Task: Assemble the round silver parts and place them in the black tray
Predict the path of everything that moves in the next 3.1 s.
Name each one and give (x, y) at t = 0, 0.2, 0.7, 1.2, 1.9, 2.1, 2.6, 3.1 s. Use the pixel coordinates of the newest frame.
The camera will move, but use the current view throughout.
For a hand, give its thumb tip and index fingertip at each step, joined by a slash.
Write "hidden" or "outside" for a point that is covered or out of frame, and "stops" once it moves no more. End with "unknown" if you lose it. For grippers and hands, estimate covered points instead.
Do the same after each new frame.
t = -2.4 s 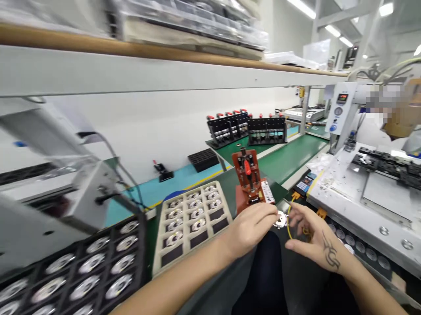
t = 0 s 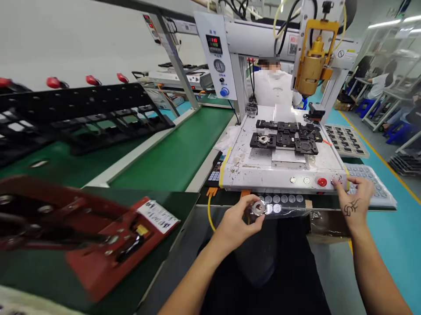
round silver ring housing: (258, 208) (274, 220) (272, 213) (275, 217) (249, 240) (248, 244) (246, 246) (247, 248)
small silver disc: (277, 208) (280, 210) (287, 213) (296, 217) (267, 235) (262, 240) (245, 251) (245, 252)
left hand: (259, 219)/(258, 203) (272, 228)/(276, 212) (272, 222)/(275, 210) (277, 226)/(277, 212) (242, 243)/(251, 226) (240, 248)/(251, 227) (240, 251)/(250, 229) (243, 253)/(252, 230)
right hand: (337, 184)/(346, 183) (302, 205)/(298, 203) (280, 216)/(275, 217) (296, 215)/(295, 213) (269, 228)/(276, 235) (265, 232)/(273, 240) (252, 241)/(260, 247) (252, 241)/(259, 247)

